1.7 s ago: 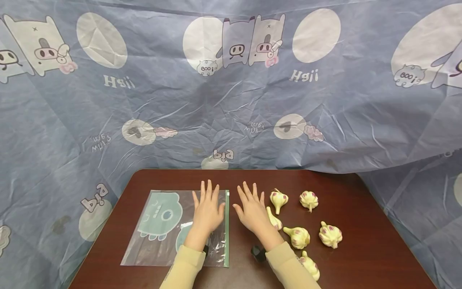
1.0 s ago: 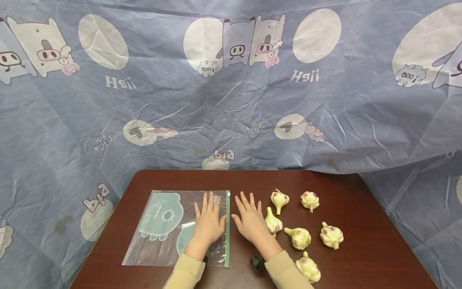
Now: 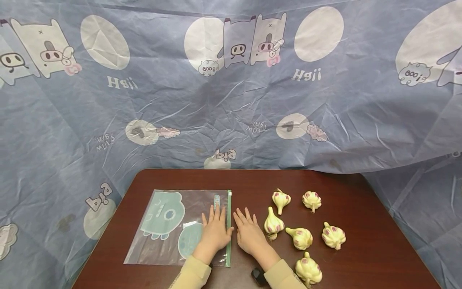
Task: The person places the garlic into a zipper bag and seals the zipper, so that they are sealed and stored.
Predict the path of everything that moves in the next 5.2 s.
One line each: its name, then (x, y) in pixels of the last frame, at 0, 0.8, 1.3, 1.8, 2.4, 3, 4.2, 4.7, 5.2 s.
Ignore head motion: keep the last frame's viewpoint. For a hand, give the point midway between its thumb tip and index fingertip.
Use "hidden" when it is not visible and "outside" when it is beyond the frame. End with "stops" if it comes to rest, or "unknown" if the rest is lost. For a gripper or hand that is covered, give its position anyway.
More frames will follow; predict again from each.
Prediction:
left hand: (234, 219) (232, 225) (228, 224) (226, 226) (212, 223) (202, 222) (224, 230) (227, 239) (214, 229)
right hand: (241, 223) (241, 229) (234, 230) (234, 235) (232, 231) (233, 228) (225, 228) (226, 227) (226, 224)

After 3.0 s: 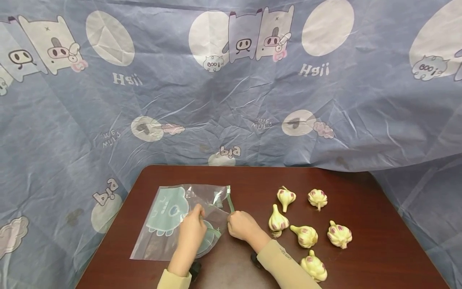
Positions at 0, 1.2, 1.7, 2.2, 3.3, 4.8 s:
left hand: (206, 218) (228, 227) (231, 235) (218, 226) (223, 229) (222, 228)

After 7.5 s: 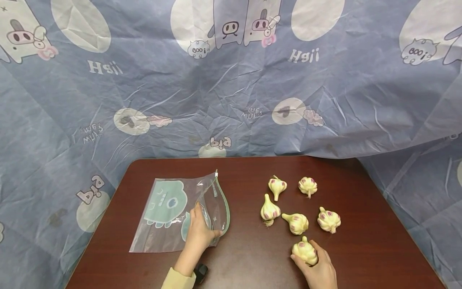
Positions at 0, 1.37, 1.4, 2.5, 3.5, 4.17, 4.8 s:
garlic bulb: (305, 252) (220, 205) (219, 205) (223, 212) (216, 211) stops
right hand: (307, 248) (222, 204) (221, 204) (224, 212) (218, 212) (220, 204) (293, 198)

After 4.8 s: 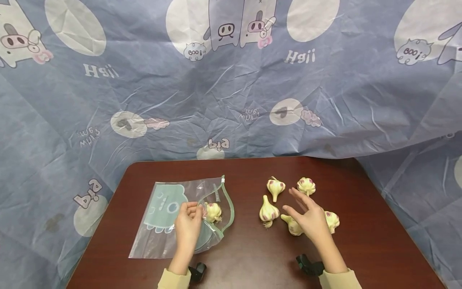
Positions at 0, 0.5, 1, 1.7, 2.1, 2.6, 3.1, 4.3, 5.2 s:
garlic bulb: (295, 226) (295, 226) (297, 224) (302, 218) (281, 203) (233, 207) (223, 214) (210, 216) (209, 220)
right hand: (291, 199) (304, 215) (300, 221) (304, 217) (284, 202) (236, 206) (226, 213) (212, 217) (256, 199)

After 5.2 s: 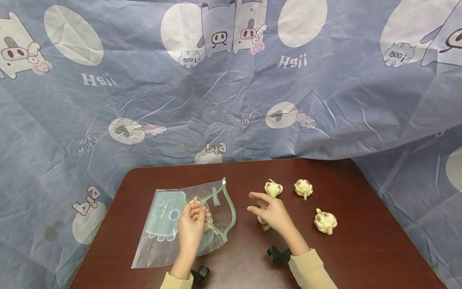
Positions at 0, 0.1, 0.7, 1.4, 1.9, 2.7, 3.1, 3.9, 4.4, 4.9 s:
garlic bulb: (263, 219) (263, 219) (263, 219) (265, 214) (260, 205) (223, 214) (220, 217) (211, 221) (206, 225) (206, 225)
right hand: (253, 201) (263, 200) (272, 210) (270, 213) (264, 204) (226, 215) (222, 219) (223, 227) (220, 223) (231, 208)

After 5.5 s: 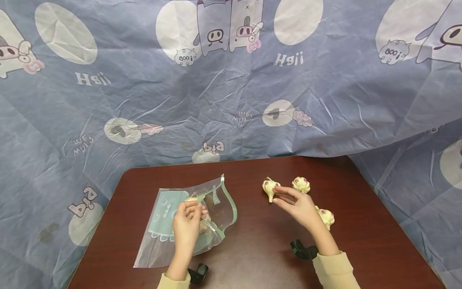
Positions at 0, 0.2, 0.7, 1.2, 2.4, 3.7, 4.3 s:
garlic bulb: (326, 218) (326, 218) (326, 218) (322, 218) (275, 200) (218, 214) (213, 219)
right hand: (279, 195) (297, 196) (326, 210) (325, 217) (280, 199) (221, 217) (219, 221)

